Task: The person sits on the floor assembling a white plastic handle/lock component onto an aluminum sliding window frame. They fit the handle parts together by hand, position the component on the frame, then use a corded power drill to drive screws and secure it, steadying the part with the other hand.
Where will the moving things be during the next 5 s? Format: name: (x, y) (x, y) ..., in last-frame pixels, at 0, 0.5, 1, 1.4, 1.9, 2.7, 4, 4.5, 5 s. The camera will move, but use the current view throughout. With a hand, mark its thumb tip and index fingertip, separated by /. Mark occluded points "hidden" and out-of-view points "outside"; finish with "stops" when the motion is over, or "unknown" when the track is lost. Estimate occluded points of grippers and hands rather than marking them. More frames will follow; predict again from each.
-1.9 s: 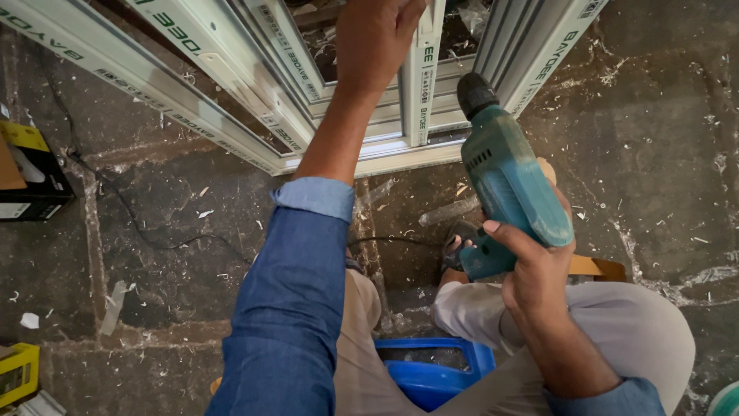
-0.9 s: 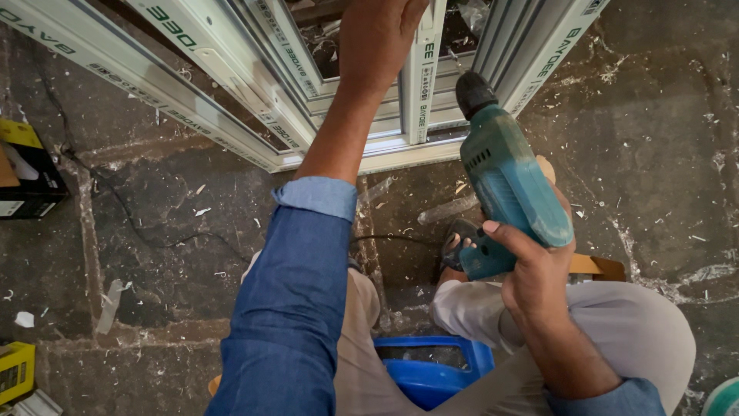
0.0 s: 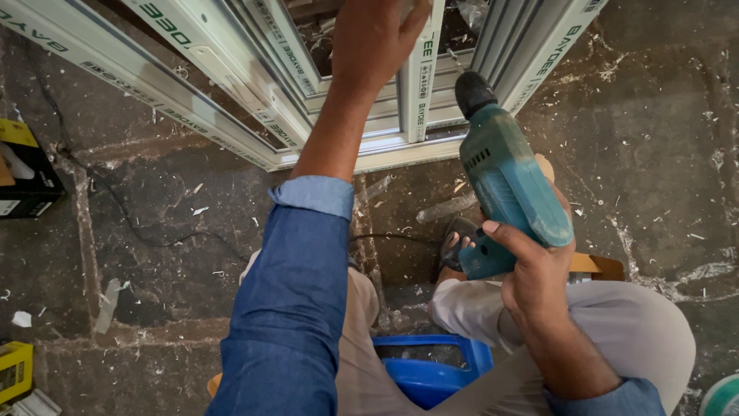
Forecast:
teal corded power drill: (508, 179) (508, 180) (508, 181) (509, 179) (508, 179) (514, 123) (517, 131) (515, 130) (500, 114)
right hand: (490, 230)/(531, 176) (490, 231)/(532, 176) (491, 230)/(531, 178) (492, 230)/(533, 177) (490, 233)/(534, 180) (483, 192)/(558, 148) (490, 196)/(554, 154) (488, 195)/(553, 154) (472, 182)/(542, 140)

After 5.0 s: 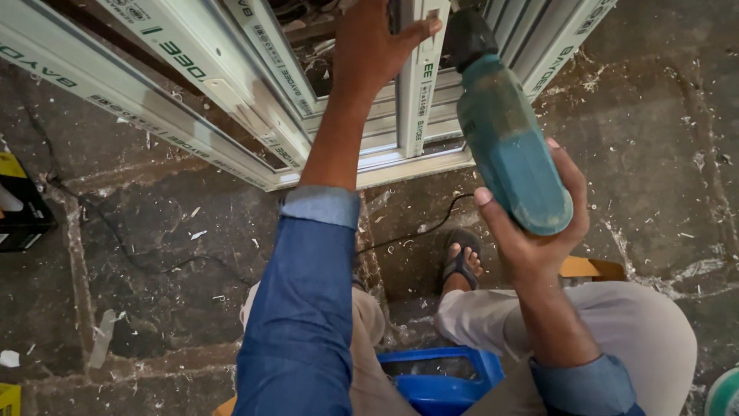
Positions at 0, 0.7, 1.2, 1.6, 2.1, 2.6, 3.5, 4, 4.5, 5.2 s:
teal corded power drill: (506, 131) (501, 132) (496, 133) (499, 137) (493, 136) (491, 127) (493, 213) (454, 231) (448, 223) (451, 223)
left hand: (435, 27)/outside (436, 28)/outside (434, 30)/outside (434, 35)/outside (435, 37)/outside (434, 37)/outside (362, 100)/(356, 100) (329, 116)/(328, 124) (325, 93)/(331, 111) (347, 96)/(356, 119)
right hand: (482, 196)/(547, 154) (478, 197)/(544, 155) (474, 194)/(541, 146) (479, 201)/(547, 147) (476, 198)/(538, 144) (472, 190)/(535, 138) (482, 250)/(518, 213) (452, 267)/(479, 224) (450, 275)/(479, 218) (453, 277)/(484, 220)

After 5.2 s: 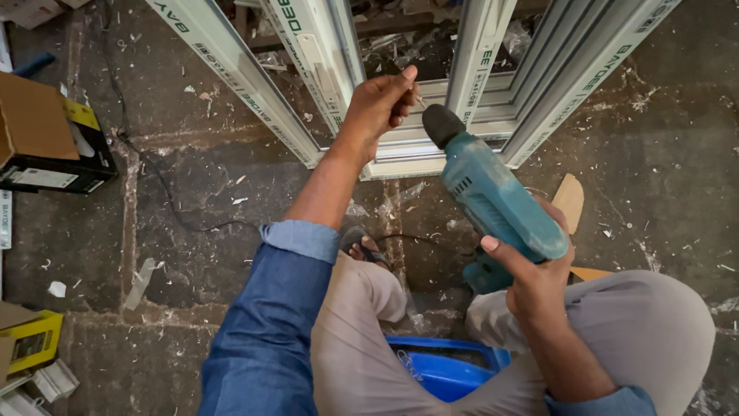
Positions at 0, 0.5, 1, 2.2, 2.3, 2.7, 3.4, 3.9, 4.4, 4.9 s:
teal corded power drill: (493, 194) (492, 196) (492, 195) (490, 196) (487, 195) (480, 192) (516, 167) (510, 168) stops
left hand: (410, 72)/(414, 96) (416, 74)/(414, 97) (420, 77)/(414, 103) (420, 85)/(417, 103) (422, 86)/(417, 103) (438, 82)/(431, 102) (481, 36)/(461, 10) (480, 35)/outside (480, 36)/outside (481, 35)/outside
right hand: (488, 243)/(524, 196) (485, 243)/(521, 198) (485, 244)/(522, 197) (480, 243)/(521, 199) (475, 244)/(518, 200) (465, 239)/(509, 196) (488, 207)/(542, 181) (484, 209)/(534, 182) stops

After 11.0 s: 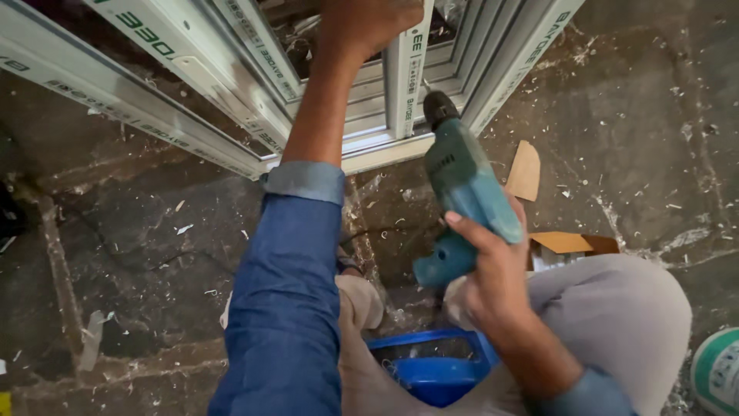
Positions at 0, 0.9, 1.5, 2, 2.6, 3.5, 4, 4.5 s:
teal corded power drill: (465, 185) (408, 227) (403, 217) (397, 214) (407, 215) (404, 217) (395, 214) (420, 201)
small metal screw: hidden hidden (272, 89) (278, 109) (283, 117) (289, 124) (288, 122) hidden
left hand: (417, 3)/outside (308, 110)/(322, 82) (265, 110)/(269, 92) (274, 115)/(273, 95) (270, 111)/(283, 118) (277, 112)/(286, 126) (280, 114)/(293, 122) (352, 202)/(362, 169)
right hand: (453, 222)/(488, 186) (408, 246)/(418, 210) (405, 253)/(424, 199) (413, 276)/(431, 202) (424, 271)/(438, 200) (431, 270)/(436, 202) (417, 269)/(428, 201) (431, 250)/(449, 187)

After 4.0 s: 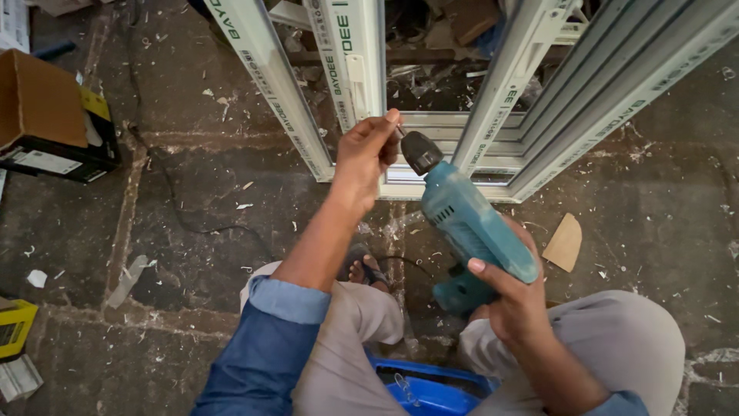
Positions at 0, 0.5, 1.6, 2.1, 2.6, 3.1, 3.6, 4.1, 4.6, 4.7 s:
teal corded power drill: (466, 218) (490, 213) (477, 215) (470, 217) stops
small metal screw: (397, 125) hidden (396, 95) (393, 96) (391, 98) stops
left hand: (395, 116)/(400, 127) (444, 190)/(462, 165) (423, 152)/(433, 142) (422, 158)/(436, 135) (419, 159)/(435, 138) (415, 161)/(433, 141) stops
right hand: (477, 267)/(495, 217) (493, 254)/(516, 210) (479, 272)/(511, 218) (465, 270)/(504, 220) stops

